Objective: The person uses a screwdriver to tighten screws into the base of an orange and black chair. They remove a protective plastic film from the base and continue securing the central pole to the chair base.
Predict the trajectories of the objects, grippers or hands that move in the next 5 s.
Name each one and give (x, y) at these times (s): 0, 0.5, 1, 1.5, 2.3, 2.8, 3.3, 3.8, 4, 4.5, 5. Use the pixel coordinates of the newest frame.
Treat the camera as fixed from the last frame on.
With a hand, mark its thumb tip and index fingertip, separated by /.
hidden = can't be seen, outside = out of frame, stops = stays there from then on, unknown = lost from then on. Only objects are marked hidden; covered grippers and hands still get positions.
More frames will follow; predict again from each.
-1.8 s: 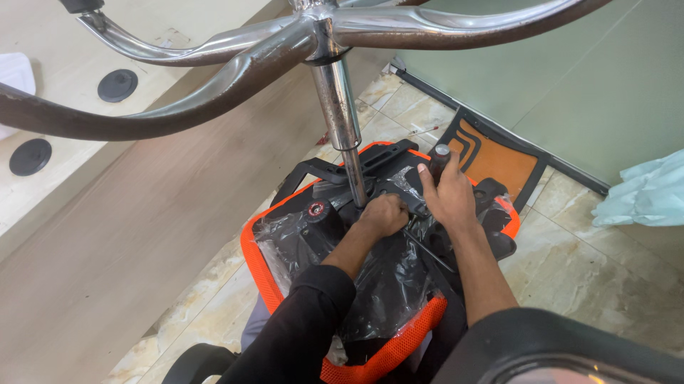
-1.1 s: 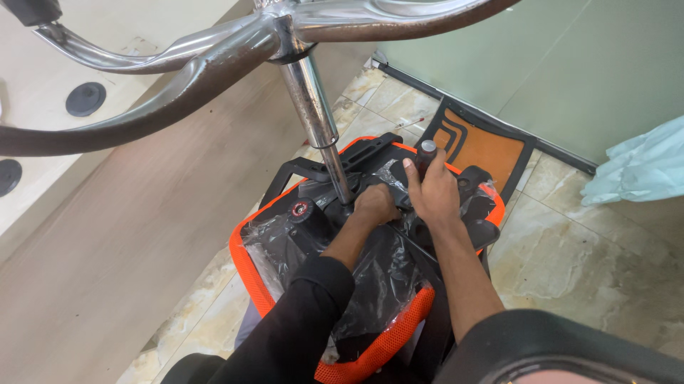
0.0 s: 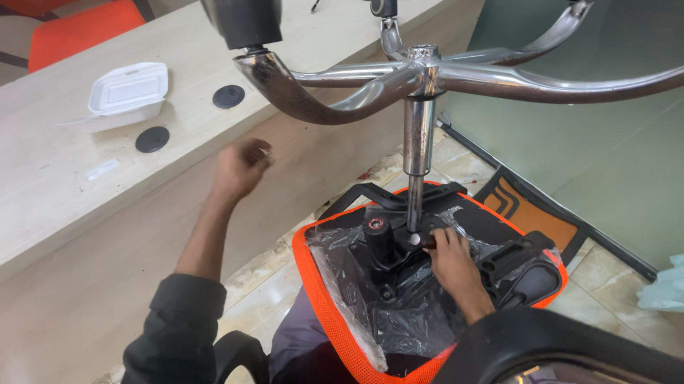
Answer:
screwdriver with dark red handle: (425, 241) (427, 245) (428, 244) (442, 236) (454, 235) (484, 190) (514, 209) (489, 198) (478, 196) (468, 193) (454, 195)
metal bolt: (266, 155) (198, 144) (188, 142) (176, 140) stops
left hand: (269, 160)/(266, 148) (203, 146)/(207, 140) (192, 133)/(186, 118) (423, 243)/(423, 235) (439, 257)/(430, 242) (439, 257)/(442, 243) (447, 261)/(448, 243) (446, 262)/(452, 244) (443, 266)/(453, 246) (448, 266)/(457, 246) (449, 264)/(452, 246)
right hand: (429, 252)/(433, 233) (431, 256)/(434, 237) (431, 254)/(435, 235) (441, 240)/(450, 228) (451, 236)/(462, 226) (467, 196)/(479, 194) (492, 212)/(499, 210) (474, 202)/(486, 192) (466, 201)/(479, 192) (458, 200)/(473, 190) (447, 202)/(458, 192)

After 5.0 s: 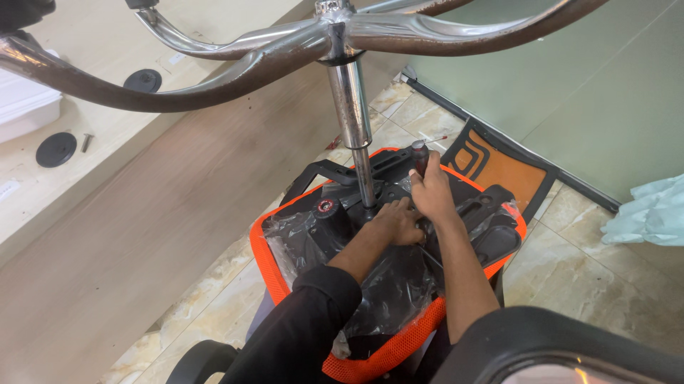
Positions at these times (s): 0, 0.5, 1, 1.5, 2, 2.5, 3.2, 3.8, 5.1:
left hand: (422, 237)/(425, 216) (422, 233)/(422, 216) (424, 235)/(421, 219) (424, 233)/(423, 213) (422, 239)/(424, 215) (421, 241)/(420, 221) (426, 239)/(420, 219) (427, 239)/(423, 217) (425, 177)/(419, 165)
right hand: (413, 172)/(425, 159) (408, 163)/(418, 172) (402, 185)/(415, 181) (407, 154)/(425, 157) (408, 147)/(420, 155) (407, 152)/(420, 156) (406, 179)/(413, 162) (411, 180)/(417, 159) (415, 192)/(426, 171)

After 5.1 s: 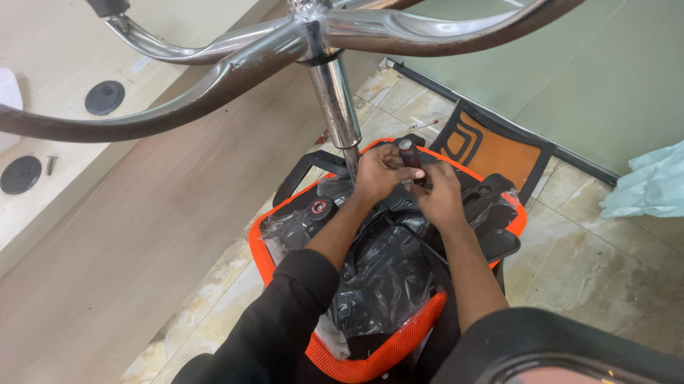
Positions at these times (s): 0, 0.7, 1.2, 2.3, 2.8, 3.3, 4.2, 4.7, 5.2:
screwdriver with dark red handle: (411, 162) (418, 164) (421, 165) (415, 166) (415, 167) (410, 165) (409, 164) (416, 161) (430, 161)
left hand: (418, 172)/(411, 159) (427, 173)/(418, 138) (433, 178)/(432, 144) (432, 182)/(413, 157) (428, 188)/(411, 166) (433, 180)/(415, 167) (425, 186)/(411, 169) (432, 177)/(423, 151) (432, 184)/(436, 161)
right hand: (409, 188)/(419, 166) (418, 188)/(424, 177) (423, 191)/(426, 180) (423, 192)/(428, 189) (423, 188)/(427, 185) (420, 192)/(425, 188) (422, 191)/(429, 189) (425, 188)/(426, 186) (427, 190)/(431, 189)

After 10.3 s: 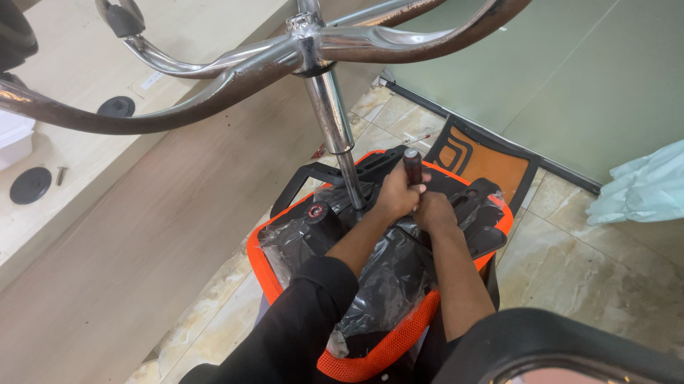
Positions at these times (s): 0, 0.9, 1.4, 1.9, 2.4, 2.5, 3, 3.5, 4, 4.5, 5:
screwdriver with dark red handle: (414, 171) (421, 176) (417, 175) (418, 179) (411, 176) (407, 174) (403, 174) (411, 168) (414, 167) (394, 167) (400, 164)
left hand: (425, 185)/(419, 163) (424, 190)/(430, 166) (421, 195)/(419, 171) (427, 197)/(410, 172) (422, 192)/(406, 175) (423, 191)/(403, 173) (419, 190)/(404, 164) (420, 181)/(419, 154) (417, 184)/(413, 157) (410, 176)/(405, 161) (407, 173)/(404, 152)
right hand: (415, 207)/(417, 202) (419, 204)/(423, 205) (418, 203)/(421, 201) (419, 210)/(424, 206) (418, 208)/(424, 203) (418, 209)/(420, 201) (417, 207)/(418, 203) (413, 199)/(417, 194) (412, 197)/(417, 190) (408, 189)/(407, 182) (411, 188)/(411, 173)

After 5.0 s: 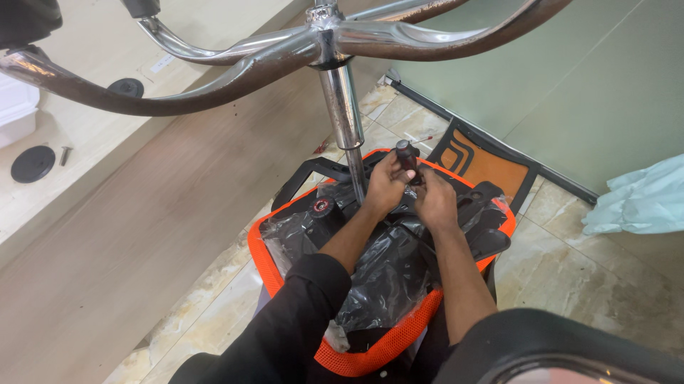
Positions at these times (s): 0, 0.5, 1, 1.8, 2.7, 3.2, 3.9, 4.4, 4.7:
screwdriver with dark red handle: (408, 162) (414, 163) (407, 165) (403, 170) (422, 166) (423, 165) (420, 164) (424, 164) (409, 157)
left hand: (416, 172)/(413, 150) (430, 174)/(421, 154) (419, 179)/(413, 161) (424, 184)/(412, 168) (428, 184)/(422, 169) (424, 183)/(426, 164) (423, 178)/(420, 161) (429, 178)/(421, 166) (420, 171)/(412, 163)
right hand: (419, 187)/(419, 172) (419, 188)/(418, 178) (418, 190)/(419, 178) (417, 196)/(420, 191) (422, 194)/(426, 191) (422, 197)/(424, 190) (419, 195)/(424, 190) (423, 190)/(427, 189) (414, 196)/(420, 192)

